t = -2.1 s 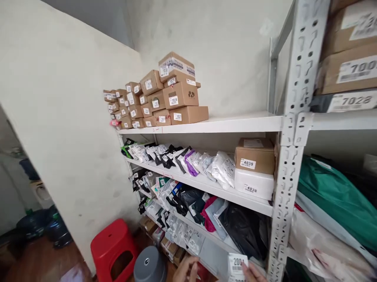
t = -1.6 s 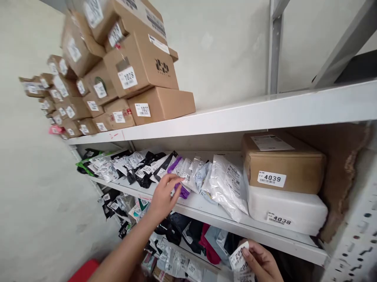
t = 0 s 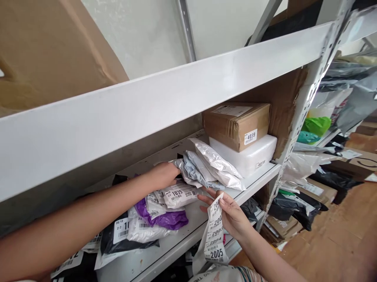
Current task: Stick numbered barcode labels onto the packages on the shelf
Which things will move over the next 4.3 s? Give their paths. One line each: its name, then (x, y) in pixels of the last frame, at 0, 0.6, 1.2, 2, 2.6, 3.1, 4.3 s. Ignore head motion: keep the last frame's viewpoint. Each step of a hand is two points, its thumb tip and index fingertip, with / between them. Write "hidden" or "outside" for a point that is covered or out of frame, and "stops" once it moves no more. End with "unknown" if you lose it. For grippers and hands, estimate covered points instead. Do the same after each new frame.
strip of numbered barcode labels: (214, 233) (216, 239) (233, 244) (220, 256) (207, 233) (217, 233) (223, 230)
left hand: (176, 180)/(180, 177) (180, 178)/(187, 179) (187, 187)/(193, 177) (192, 189)/(197, 189) (196, 196)/(202, 193) (201, 190)/(205, 185) (195, 202)/(205, 195)
right hand: (219, 200)/(216, 197) (228, 190)/(221, 188) (226, 217)/(228, 221) (205, 232)/(204, 232) (203, 202)/(198, 205) (200, 190)/(204, 197) (214, 207)/(207, 207)

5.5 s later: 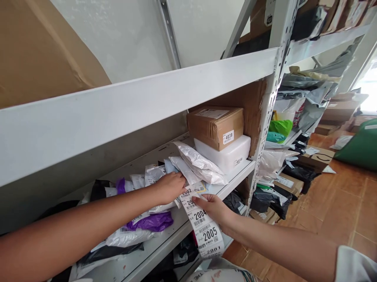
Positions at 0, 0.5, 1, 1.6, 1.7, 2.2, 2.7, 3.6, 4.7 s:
strip of numbered barcode labels: (203, 223) (205, 225) (207, 224) (206, 213) (205, 213) (204, 212) (210, 224) (218, 214) (218, 214)
barcode label 2003: hidden hidden hidden (191, 181) (190, 180) (190, 183) (187, 188) stops
left hand: (186, 189)/(183, 187) (186, 194)/(183, 183) (185, 191)/(188, 190) (189, 182)/(187, 183) (191, 183)/(186, 181) (184, 181)/(185, 180) (186, 184)/(184, 182) (196, 179)/(200, 191) (207, 178)/(202, 177)
right hand: (190, 196)/(195, 206) (202, 212)/(209, 221) (201, 206)/(200, 206) (190, 183)/(193, 192) (190, 182)/(196, 193) (186, 187)/(196, 196) (200, 203)/(212, 213) (212, 180)/(206, 184) (209, 181)/(207, 187)

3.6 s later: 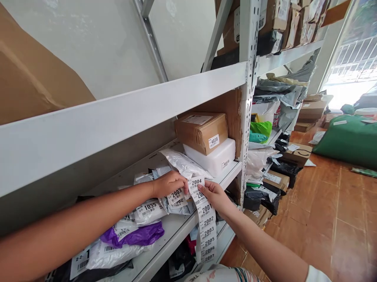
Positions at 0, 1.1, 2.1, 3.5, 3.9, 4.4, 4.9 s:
strip of numbered barcode labels: (206, 219) (206, 219) (213, 227) (200, 200) (201, 204) (200, 206) (200, 210)
barcode label 2004: (196, 183) (193, 187) (190, 187) hidden hidden hidden hidden
barcode label 2005: hidden hidden (204, 209) (192, 182) (190, 182) (187, 183) (185, 185)
left hand: (184, 186)/(188, 198) (195, 183)/(191, 183) (194, 182)/(190, 184) (190, 174)/(189, 179) (190, 177)/(186, 178) (187, 177)/(184, 182) (186, 181)/(183, 182)
right hand: (198, 185)/(194, 190) (196, 186)/(195, 193) (210, 207)/(216, 218) (197, 181)/(191, 186) (195, 180)/(197, 191) (192, 182)/(198, 193) (191, 183)/(197, 193)

